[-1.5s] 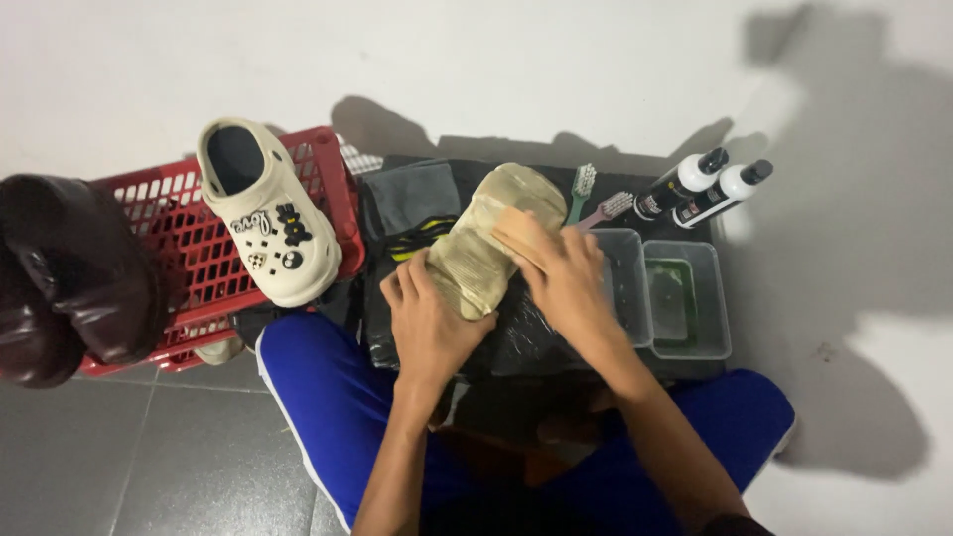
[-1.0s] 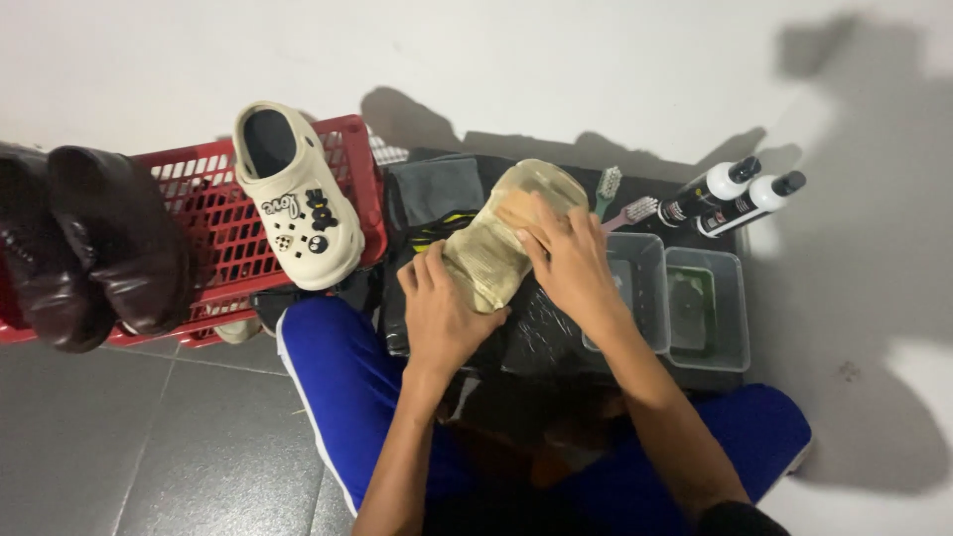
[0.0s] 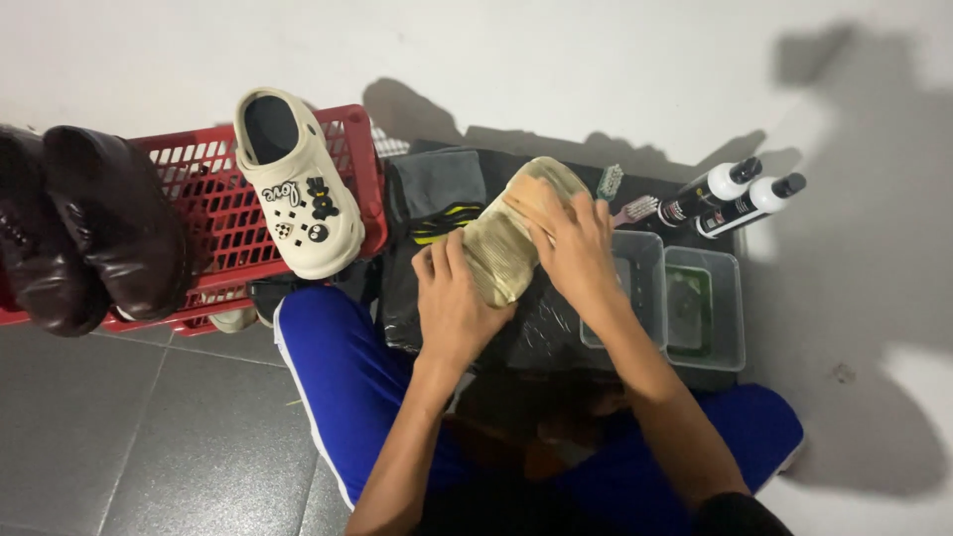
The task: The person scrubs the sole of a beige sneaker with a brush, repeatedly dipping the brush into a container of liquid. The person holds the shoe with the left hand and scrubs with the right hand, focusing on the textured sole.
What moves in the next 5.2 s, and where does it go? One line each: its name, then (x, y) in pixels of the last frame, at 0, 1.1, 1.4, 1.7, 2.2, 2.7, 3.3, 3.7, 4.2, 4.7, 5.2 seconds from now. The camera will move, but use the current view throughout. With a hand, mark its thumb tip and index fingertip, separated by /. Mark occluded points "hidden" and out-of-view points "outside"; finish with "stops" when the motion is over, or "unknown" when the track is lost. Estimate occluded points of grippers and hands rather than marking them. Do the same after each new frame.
wooden scrub brush: (538, 208) (569, 249) (549, 223) (548, 227) (549, 230) (551, 231) (540, 220) (558, 240) (563, 237) (555, 224) (544, 217)
right hand: (522, 224)/(540, 186) (552, 266)/(578, 231) (534, 236)/(561, 202) (534, 238)/(558, 207) (535, 242)/(558, 209) (532, 246)/(556, 212) (521, 232)/(547, 198) (540, 255)/(563, 218) (547, 251)/(573, 217) (536, 239)/(560, 206) (526, 233)/(548, 198)

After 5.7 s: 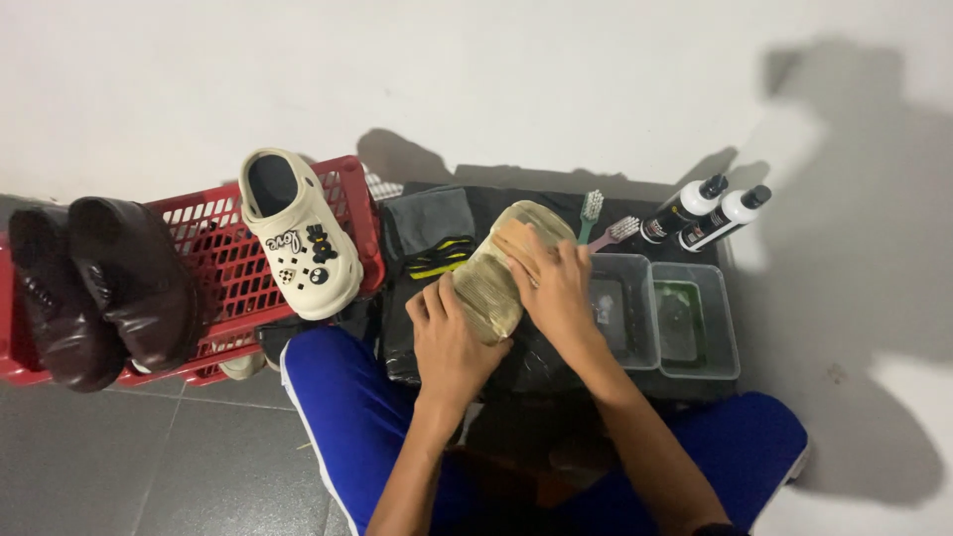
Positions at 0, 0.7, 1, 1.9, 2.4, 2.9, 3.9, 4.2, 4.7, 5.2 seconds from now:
wooden scrub brush: (523, 247) (527, 256) (546, 286) (528, 256) (543, 286) (538, 271) (545, 263) (541, 264) (530, 249) (550, 278)
right hand: (504, 263)/(527, 230) (510, 270)/(535, 238) (530, 302)/(553, 268) (511, 267)/(535, 237) (527, 301)/(552, 270) (520, 281)/(545, 251) (524, 274)/(548, 243) (524, 276)/(548, 245) (510, 254)/(533, 223) (531, 286)/(555, 256)

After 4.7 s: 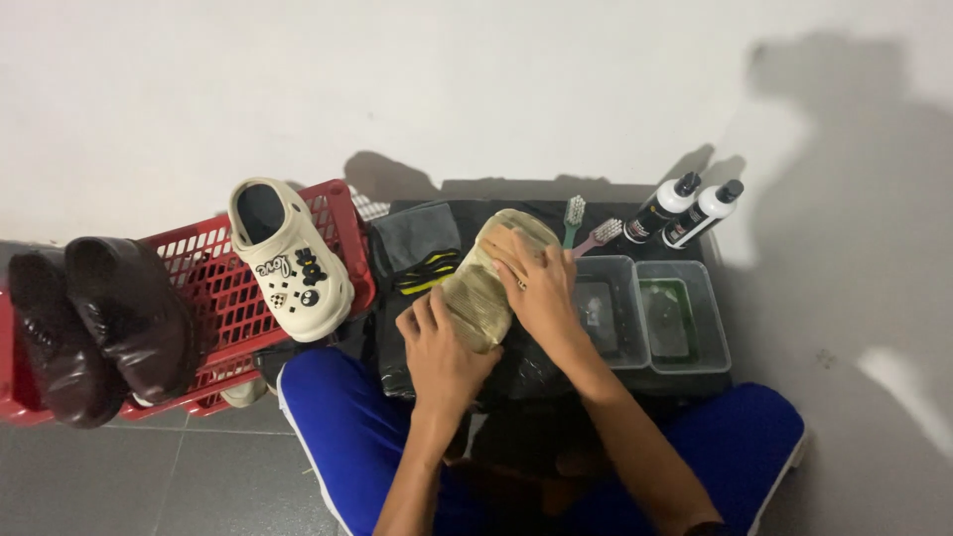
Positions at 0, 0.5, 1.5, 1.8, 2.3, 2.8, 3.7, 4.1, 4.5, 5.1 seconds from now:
wooden scrub brush: (511, 256) (531, 283) (514, 260) (541, 284) (548, 269) (536, 257) (547, 252) (545, 250) (559, 261) (552, 254)
right hand: (491, 263)/(511, 231) (514, 292)/(535, 261) (498, 274)/(515, 239) (526, 296)/(543, 262) (531, 281)/(553, 249) (517, 263)/(540, 234) (530, 260)/(551, 230) (532, 255)/(549, 228) (544, 268)/(563, 240) (534, 260)/(556, 232)

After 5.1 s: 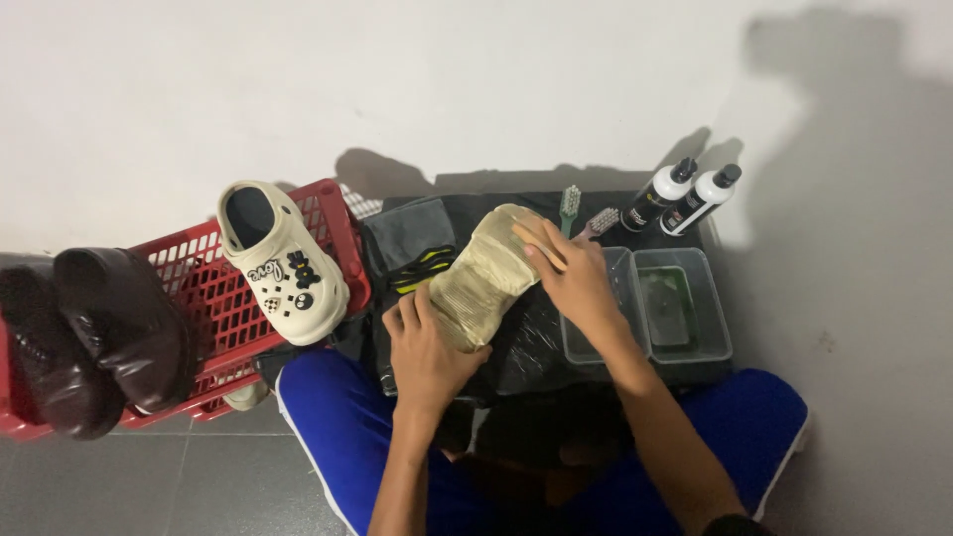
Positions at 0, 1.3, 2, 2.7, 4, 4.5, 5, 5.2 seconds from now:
wooden scrub brush: (541, 246) (534, 245) (538, 244) (553, 250) (553, 242) (545, 235) (559, 252) (540, 239)
left hand: (484, 357)/(428, 289) (484, 354)/(427, 286) (483, 359)/(422, 290) (472, 364)/(418, 294) stops
right hand: (523, 253)/(544, 223) (518, 257)/(540, 225) (527, 250)/(543, 221) (539, 258)/(555, 226) (536, 253)/(558, 222) (529, 243)/(551, 213) (541, 261)/(565, 229) (528, 251)/(550, 220)

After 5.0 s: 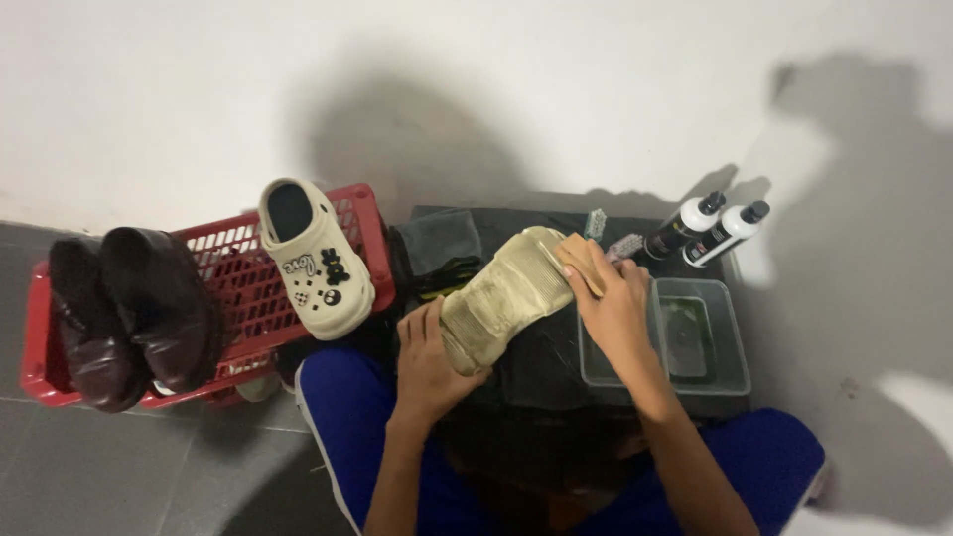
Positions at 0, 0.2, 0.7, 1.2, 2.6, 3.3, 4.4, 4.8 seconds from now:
wooden scrub brush: (582, 264) (564, 249) (573, 254) (599, 282) (580, 266) (585, 268) (590, 282) (570, 257)
right hand: (563, 271)/(589, 241) (551, 260)/(575, 231) (556, 263)/(582, 234) (581, 292)/(605, 261) (562, 276)/(589, 244) (569, 276)/(595, 248) (576, 292)/(602, 262) (553, 270)/(578, 236)

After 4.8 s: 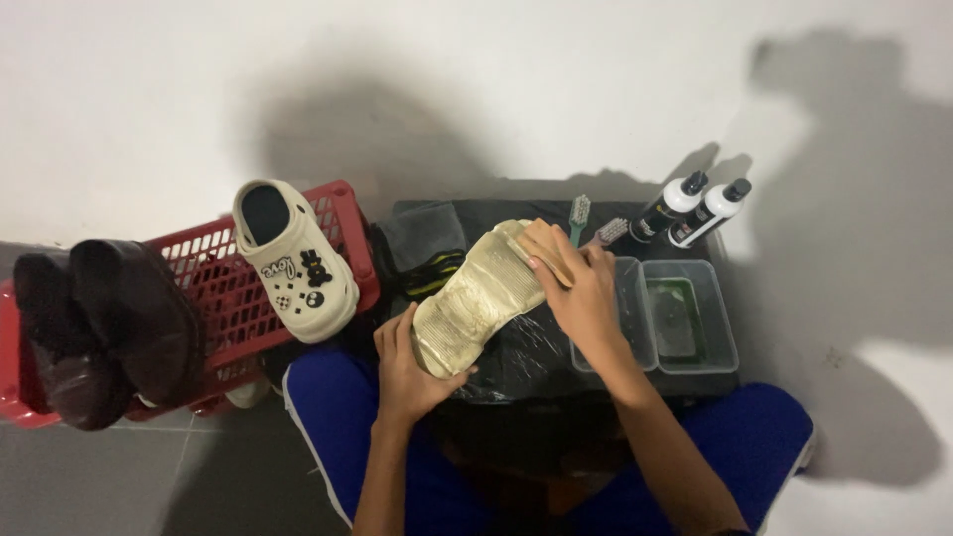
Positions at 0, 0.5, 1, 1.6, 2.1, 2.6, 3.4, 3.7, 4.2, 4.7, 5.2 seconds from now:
wooden scrub brush: (546, 252) (543, 240) (568, 255) (574, 258) (574, 260) (550, 237) (558, 276) (520, 234) (539, 256) (554, 278) (549, 269)
right hand: (530, 265)/(554, 229) (526, 249)/(549, 219) (552, 262)/(575, 234) (559, 265)/(582, 238) (556, 268)/(578, 241) (535, 244)/(555, 215) (539, 288)/(557, 252) (501, 244)/(520, 213) (520, 265)/(539, 234) (537, 293)/(557, 255) (529, 284)/(552, 248)

